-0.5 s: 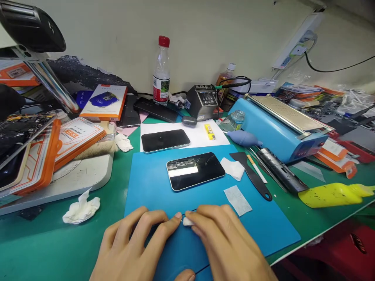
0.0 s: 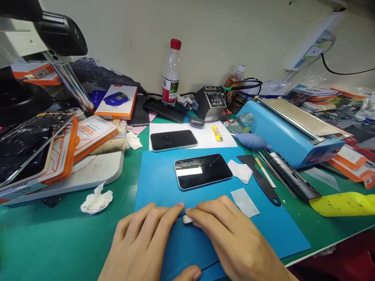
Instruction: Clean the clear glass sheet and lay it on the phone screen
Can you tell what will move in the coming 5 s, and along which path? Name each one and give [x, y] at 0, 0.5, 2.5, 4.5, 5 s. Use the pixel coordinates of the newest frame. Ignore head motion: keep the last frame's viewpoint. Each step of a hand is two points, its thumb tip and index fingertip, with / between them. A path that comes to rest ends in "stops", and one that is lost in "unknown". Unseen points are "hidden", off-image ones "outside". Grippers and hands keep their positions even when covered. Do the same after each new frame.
clear glass sheet with black border: [189, 245] [189, 243] [196, 241] [189, 243] [183, 246]
small wadded white wipe: [187, 219] [198, 214] [208, 215] [218, 259] [230, 252]
left hand: [189, 253]/[179, 207] [184, 249]/[179, 202] [186, 250]/[180, 202] [182, 251]/[182, 205] [157, 274]/[164, 218]
right hand: [211, 223]/[191, 212] [216, 214]/[197, 210] [220, 232]/[209, 214] [247, 274]/[223, 249] [249, 253]/[230, 245]

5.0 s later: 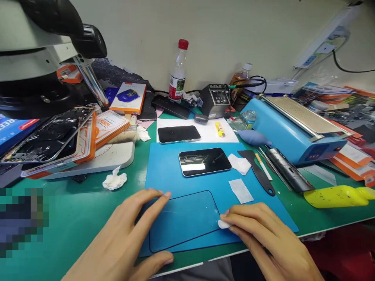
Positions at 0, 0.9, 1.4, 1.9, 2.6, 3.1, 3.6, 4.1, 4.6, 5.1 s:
small wadded white wipe: [223, 224] [207, 229] [184, 235] [162, 239] [172, 237] [144, 242] [156, 236] [147, 224] [153, 215] [151, 209]
left hand: [163, 240]/[169, 196] [162, 237]/[161, 201] [167, 237]/[161, 203] [158, 241]/[161, 202] [156, 242]/[160, 201] [155, 239]/[160, 203] [151, 240]/[159, 193] [155, 242]/[157, 184] [158, 244]/[155, 178] [155, 242]/[154, 177]
right hand: [239, 226]/[223, 219] [222, 232]/[201, 224] [206, 236]/[186, 227] [182, 243]/[164, 235] [187, 236]/[165, 232] [172, 241]/[150, 235] [173, 234]/[152, 230] [169, 227]/[151, 221] [169, 218]/[150, 212] [167, 214]/[152, 204]

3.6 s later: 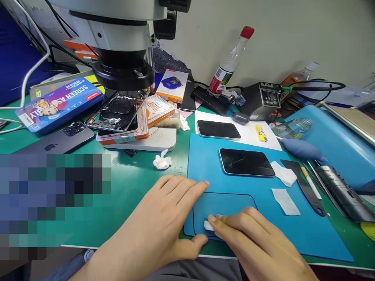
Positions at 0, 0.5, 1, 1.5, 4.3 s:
clear glass sheet with black border: [226, 215] [225, 216] [226, 215] [225, 217] [249, 228]
small wadded white wipe: [209, 226] [198, 212] [203, 205] [204, 199] hidden
left hand: [195, 227]/[210, 186] [198, 230]/[211, 177] [199, 232]/[210, 171] [193, 230]/[210, 169] [202, 122]/[199, 111]
right hand: [226, 229]/[204, 219] [222, 221]/[204, 211] [219, 212]/[202, 202] [221, 208]/[205, 195] [342, 224]/[299, 213]

